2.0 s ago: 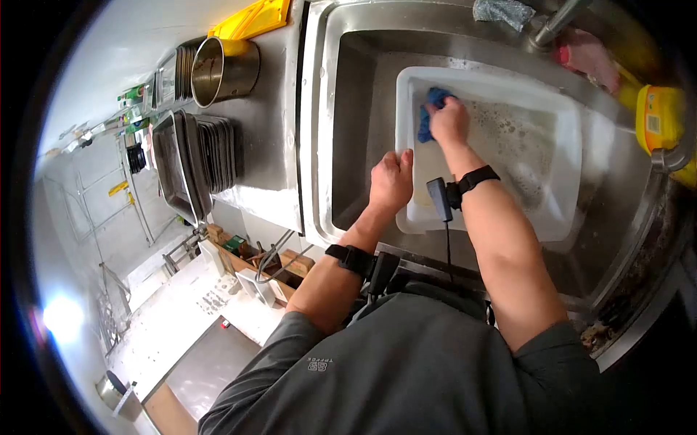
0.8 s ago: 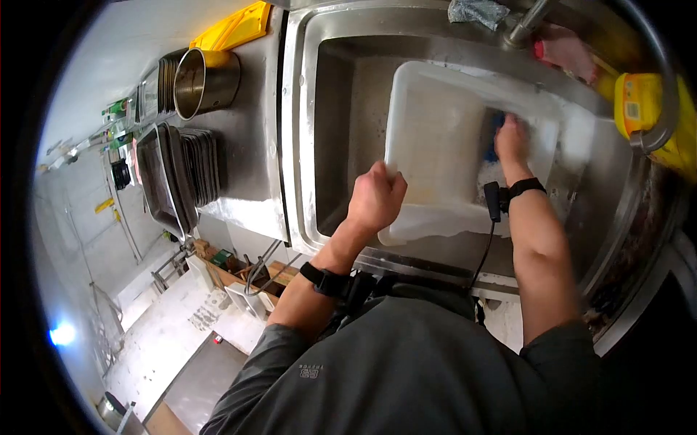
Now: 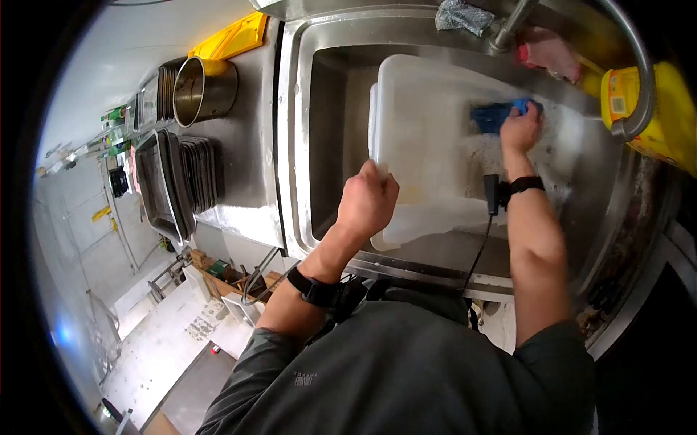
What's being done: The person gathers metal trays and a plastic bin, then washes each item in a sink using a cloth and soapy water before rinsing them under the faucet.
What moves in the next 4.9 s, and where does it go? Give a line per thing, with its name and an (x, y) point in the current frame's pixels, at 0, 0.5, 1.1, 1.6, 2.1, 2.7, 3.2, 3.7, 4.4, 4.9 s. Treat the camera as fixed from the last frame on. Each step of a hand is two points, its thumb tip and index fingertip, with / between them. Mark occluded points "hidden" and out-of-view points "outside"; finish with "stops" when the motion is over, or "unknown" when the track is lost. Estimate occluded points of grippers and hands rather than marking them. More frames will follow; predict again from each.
white plastic bin: (457, 150) (447, 132) (443, 133) (443, 132) (451, 132) (447, 131) (453, 122) (447, 123) (468, 147) (484, 147)
blue cloth: (499, 114) (480, 125) (423, 103) (420, 146) (433, 139) (473, 119) (475, 156) (496, 128) (493, 152) (492, 162)
left hand: (390, 175)/(379, 179) (382, 156)/(371, 156) (371, 145)/(362, 144) (367, 137)/(357, 139) (385, 141)/(373, 144) (397, 162)/(383, 162) (395, 160)/(380, 161) (405, 163)/(389, 169) (407, 185)/(395, 190) (429, 184)/(417, 185)
right hand: (515, 106)/(528, 100) (479, 105)/(485, 98) (383, 105)/(379, 101) (398, 173)/(396, 175) (424, 146)/(420, 138) (480, 94)/(486, 78) (484, 137)/(493, 127) (501, 131)/(505, 113) (498, 152)/(505, 138) (485, 175)/(486, 161)

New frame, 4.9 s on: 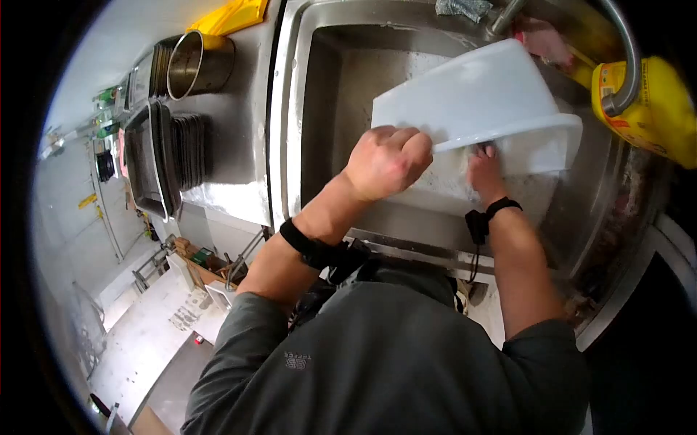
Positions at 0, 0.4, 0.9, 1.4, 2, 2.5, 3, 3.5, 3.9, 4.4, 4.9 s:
white plastic bin: (479, 117) (472, 108) (410, 139) (386, 137) (387, 125) (382, 122) (379, 103) (396, 129) (408, 133) (402, 140) (399, 138)
blue cloth: (482, 147) (451, 151) (535, 217) (502, 157) (442, 32) (486, 101) (414, 47) (483, 132) (461, 147) (405, 64) (495, 106)
left hand: (424, 153)/(413, 151) (407, 141)/(394, 138) (342, 128)/(342, 117) (302, 150)/(321, 159) (319, 125)/(323, 141) (314, 115)/(321, 134) (329, 95)/(341, 112) (328, 121)/(341, 135) (325, 127)/(331, 141) (313, 131)/(313, 145) (311, 125)/(313, 144)
right hand: (475, 158)/(476, 146) (460, 149)/(459, 133) (538, 215)/(541, 203) (499, 152)/(505, 146) (432, 49)/(445, 37) (485, 86)/(488, 88) (399, 70)/(418, 47) (474, 142)/(482, 139) (445, 163)/(452, 152) (398, 87)/(414, 66) (492, 84)/(479, 92)

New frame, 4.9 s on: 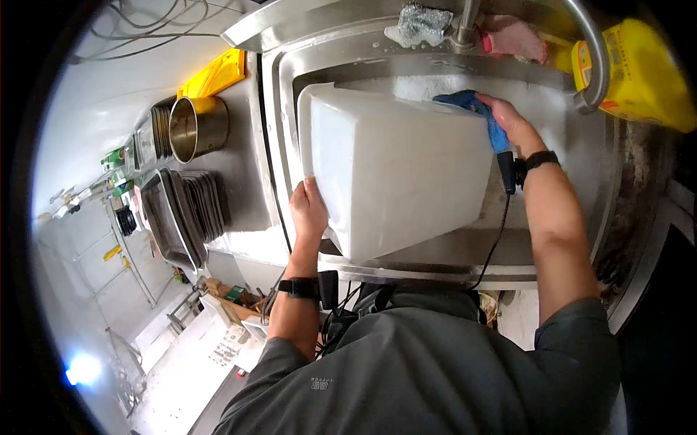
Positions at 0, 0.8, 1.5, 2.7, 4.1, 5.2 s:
white plastic bin: (392, 169) (377, 171) (405, 238) (403, 162) (471, 153) (534, 167)
blue cloth: (481, 113) (518, 201) hidden (499, 31) (579, 210) (601, 261)
left hand: (308, 174)/(314, 189) (309, 185)/(327, 195) (351, 261)/(358, 252) (323, 183)/(345, 190) (372, 156)/(385, 153) (438, 106)/(454, 112)
right hand: (474, 92)/(464, 103) (516, 181)/(515, 182) (457, 198)/(451, 173) (485, 16)/outside (587, 178)/(574, 177) (619, 234)/(600, 230)

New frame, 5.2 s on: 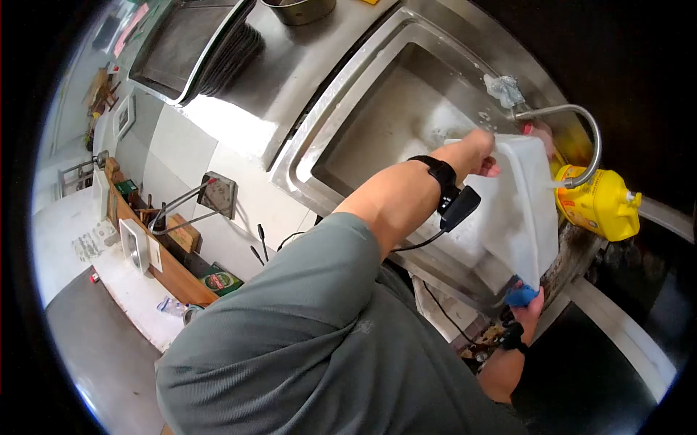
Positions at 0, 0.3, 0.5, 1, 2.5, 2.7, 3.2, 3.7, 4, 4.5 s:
white plastic bin: (512, 209) (516, 214) (520, 217) (481, 190) (451, 156) (457, 163) (461, 177) (462, 191) (474, 201) (508, 215)
blue cloth: (521, 295) (498, 307) (493, 310) (516, 275) (490, 225) (490, 233) hidden hidden hidden hidden
left hand: (490, 138)/(492, 148) (521, 145)/(519, 156) (536, 155)/(535, 166) (415, 147)/(418, 155) (413, 88)/(397, 96) (410, 86)/(396, 90) (424, 82)/(409, 88) (448, 94)/(443, 102) (411, 131)/(410, 135) (443, 161)/(438, 157)
right hand: (540, 281)/(527, 273) (520, 291)/(506, 284) (513, 294)/(501, 287) (526, 264)/(521, 259) (497, 209)/(495, 209) (496, 215)/(494, 214) (505, 229)/(504, 221) (508, 241)/(502, 234) (531, 258)/(528, 245) (540, 274)/(549, 266)

